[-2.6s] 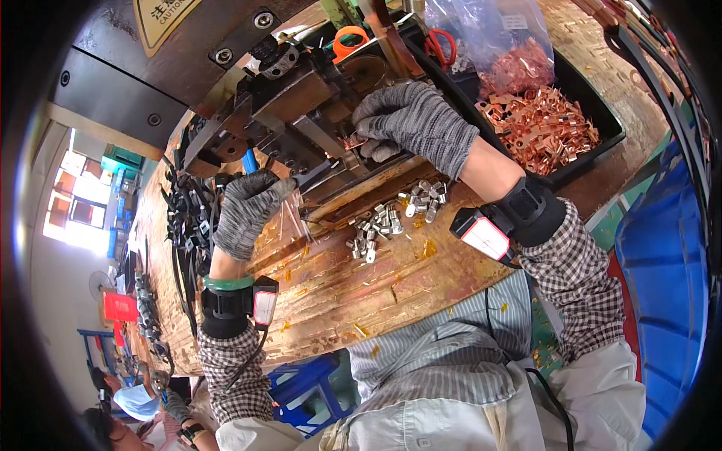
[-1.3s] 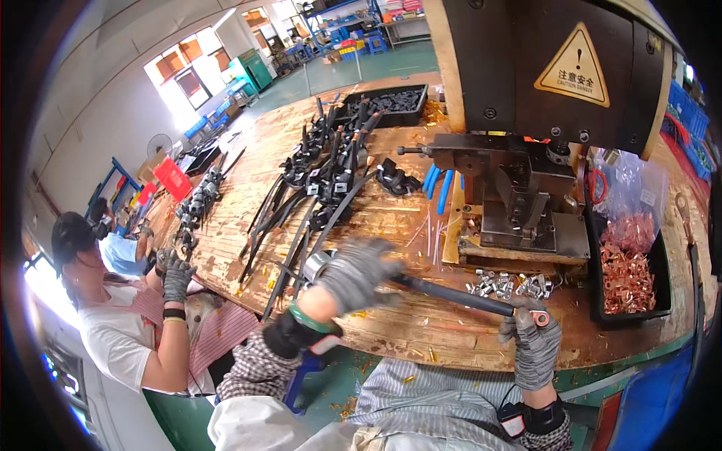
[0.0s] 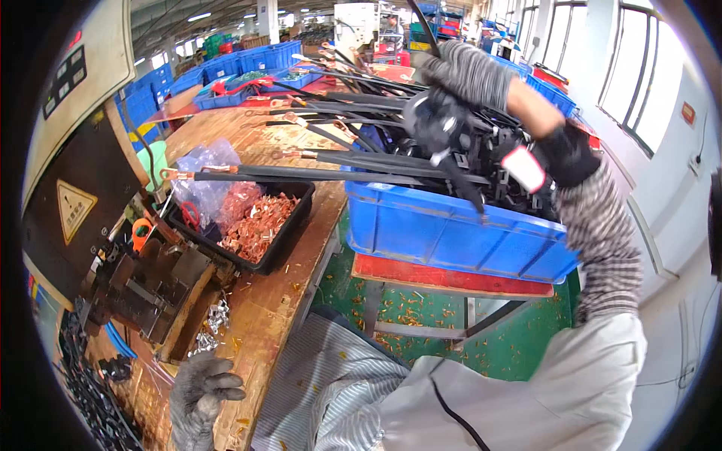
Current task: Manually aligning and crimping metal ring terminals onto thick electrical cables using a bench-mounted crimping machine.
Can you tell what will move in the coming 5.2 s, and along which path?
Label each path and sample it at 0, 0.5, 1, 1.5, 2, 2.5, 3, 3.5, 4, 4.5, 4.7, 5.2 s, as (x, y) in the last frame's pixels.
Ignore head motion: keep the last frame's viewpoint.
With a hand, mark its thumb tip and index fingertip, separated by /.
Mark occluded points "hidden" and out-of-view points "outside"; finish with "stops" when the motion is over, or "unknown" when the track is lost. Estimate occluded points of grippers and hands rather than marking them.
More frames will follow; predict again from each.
black cable assembly with round clamp: (115, 368) (115, 368) (124, 365) (108, 365) outside (162, 394) (166, 401) stops
small silver ring terminal: hidden hidden hidden hidden hidden hidden hidden (226, 326) (208, 342) stops
left hand: (208, 393)/(205, 351) (232, 404)/(233, 386) (122, 367)/(114, 353) (99, 374)/(97, 369) outside (219, 426)/(205, 386) (207, 373)/(204, 365) (205, 359)/(198, 350) (198, 358)/(191, 348) (199, 358)/(194, 349) (200, 358)/(195, 348) (205, 361)/(199, 350)
right hand: (418, 74)/(429, 79) (396, 118)/(399, 100) (365, 309)/(348, 299) (277, 380)/(266, 371) outside (243, 407)/(239, 401) (230, 310)/(228, 296) (226, 322)/(226, 315) (213, 341)/(208, 342) stops

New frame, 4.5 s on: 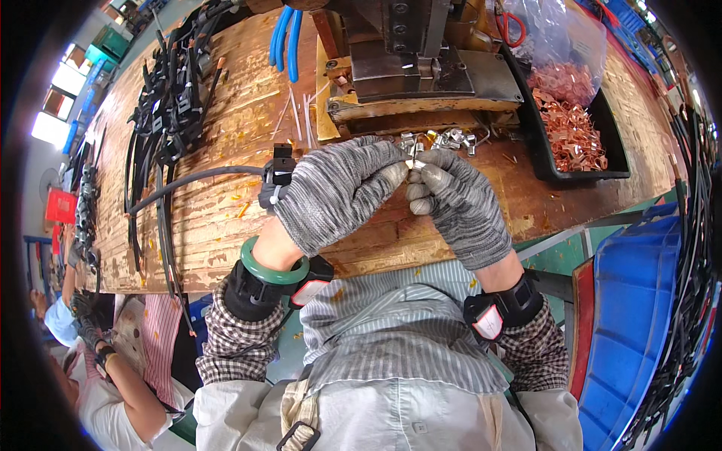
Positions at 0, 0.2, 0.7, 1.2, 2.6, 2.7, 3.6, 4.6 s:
black cable assembly with round clamp: (278, 178) (276, 175) (274, 175) (308, 186) (316, 65) (319, 68) (277, 101) hidden
small silver ring terminal: (417, 165) (416, 165) (417, 173) (406, 178) (432, 63) (428, 57) (414, 61) hidden
left hand: (397, 174)/(397, 154) (400, 177)/(399, 155) (398, 183)/(401, 160) (328, 193)/(304, 148) (267, 119)/(242, 95) (269, 119)/(245, 97) (260, 120)/(242, 103) (328, 300)/(339, 257)
right hand: (433, 170)/(418, 160) (431, 170)/(416, 159) (431, 174)/(418, 163) (422, 179)/(409, 167) (450, 59)/(444, 56) (445, 57)/(441, 53) (450, 54)/(447, 52) (325, 369)/(257, 334)

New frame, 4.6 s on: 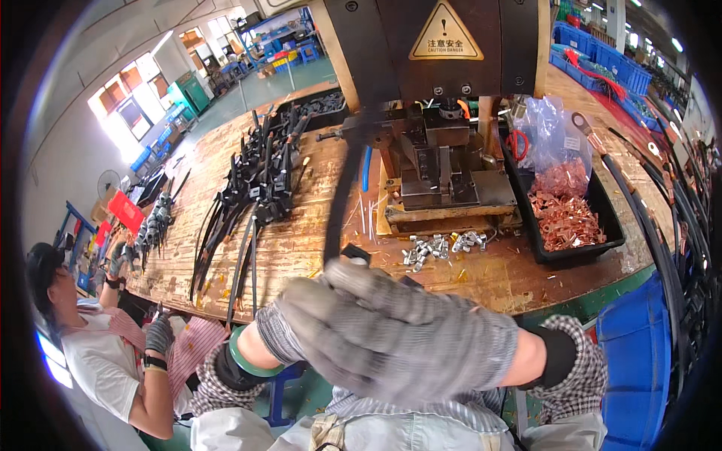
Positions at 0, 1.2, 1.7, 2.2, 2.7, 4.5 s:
black cable assembly with round clamp: (336, 242) (301, 253) (290, 256) (285, 257) (285, 257) (402, 201)
copper ring terminal: hidden hidden hidden (540, 219) (451, 257) (451, 199)
left hand: (371, 318)/(383, 293) (424, 285)/(429, 278) (441, 291)/(449, 283) (436, 269)/(444, 254) (419, 284)/(426, 270) (384, 204)/(380, 207)
right hand: (368, 323)/(341, 293) (450, 294)/(451, 292) (553, 213)/(552, 206) (544, 217)/(540, 214) (461, 256)/(460, 248) (468, 194)/(460, 201)

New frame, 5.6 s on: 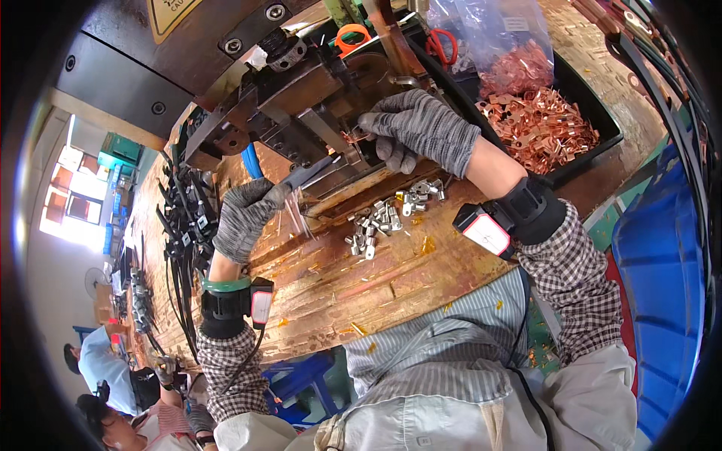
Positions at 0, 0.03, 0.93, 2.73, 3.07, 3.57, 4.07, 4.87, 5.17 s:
black cable assembly with round clamp: (300, 177) (300, 177) (304, 202) hidden hidden hidden hidden hidden hidden
black cable assembly with round clamp: hidden hidden hidden hidden hidden hidden hidden (231, 230) (217, 235)
copper ring terminal: (354, 136) (354, 136) (371, 160) hidden hidden hidden hidden hidden hidden
left hand: (282, 195)/(286, 196) (282, 196)/(285, 196) (292, 226)/(293, 228) (224, 253)/(220, 225) (220, 253)/(217, 227) (221, 247)/(223, 228) (220, 256)/(220, 231) (239, 237)/(228, 218) (225, 255)/(214, 232)
right hand: (362, 115)/(366, 129) (363, 115)/(368, 127) (451, 249)/(450, 250) unknown

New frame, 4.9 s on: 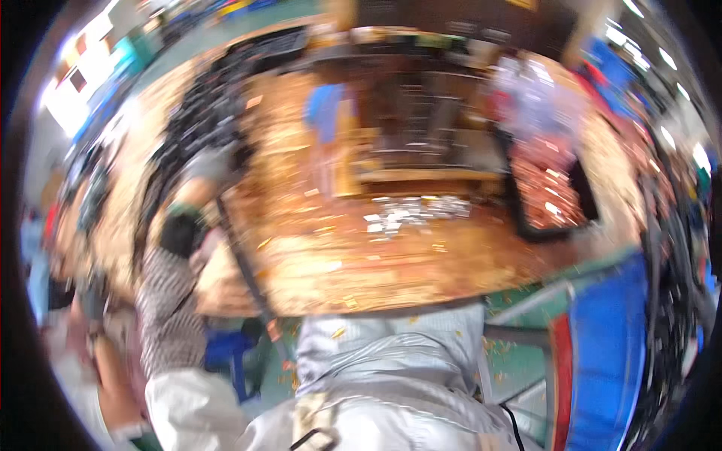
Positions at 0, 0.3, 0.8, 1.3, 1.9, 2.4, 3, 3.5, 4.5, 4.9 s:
black cable assembly with round clamp: (231, 163) (222, 159) (196, 254) (297, 242) (283, 230) (274, 230) (277, 228) (277, 228) (278, 228) (285, 231)
small silver ring terminal: hidden hidden hidden hidden hidden (406, 202) (403, 240) (399, 238) (399, 242) (397, 247)
left hand: (237, 174)/(234, 151) (221, 184)/(219, 155) (201, 288)/(212, 253) (281, 249)/(311, 233) (379, 274)/(386, 249) (375, 244)/(381, 230) (374, 241)/(376, 224) (375, 243)/(378, 228) (383, 252)/(392, 229) (384, 256)/(384, 239)

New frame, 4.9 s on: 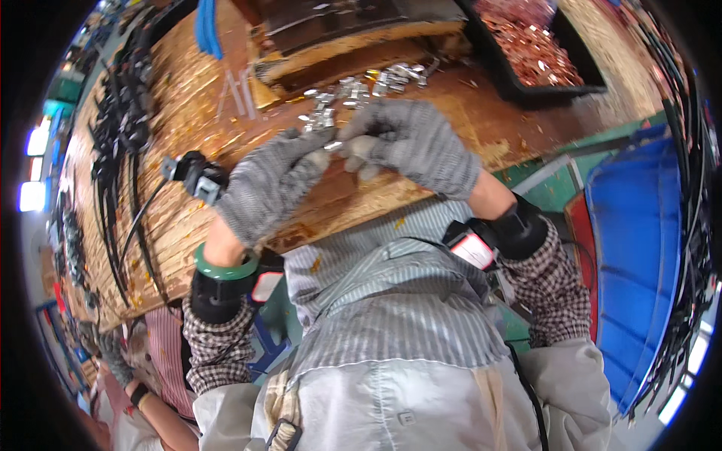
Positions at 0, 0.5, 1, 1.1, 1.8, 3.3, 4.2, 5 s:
black cable assembly with round clamp: (201, 177) (201, 169) (208, 169) (203, 169) (196, 197) (148, 70) (157, 68) (157, 82)
small silver ring terminal: (334, 147) (322, 149) (322, 156) (319, 156) (321, 155) (347, 10) outside (334, 9)
left hand: (324, 161)/(325, 140) (282, 165)/(288, 141) (302, 167)/(306, 154) (301, 165)/(304, 150) (309, 171)/(307, 149) (172, 73)/(150, 54) (160, 81)/(158, 68) (163, 82)/(163, 69)
right hand: (358, 144)/(350, 142) (337, 154)/(330, 146) (335, 164)/(331, 152) (338, 161)/(334, 149) (335, 145)/(341, 165) (372, 1)/(371, 21) outside/(348, 12) outside

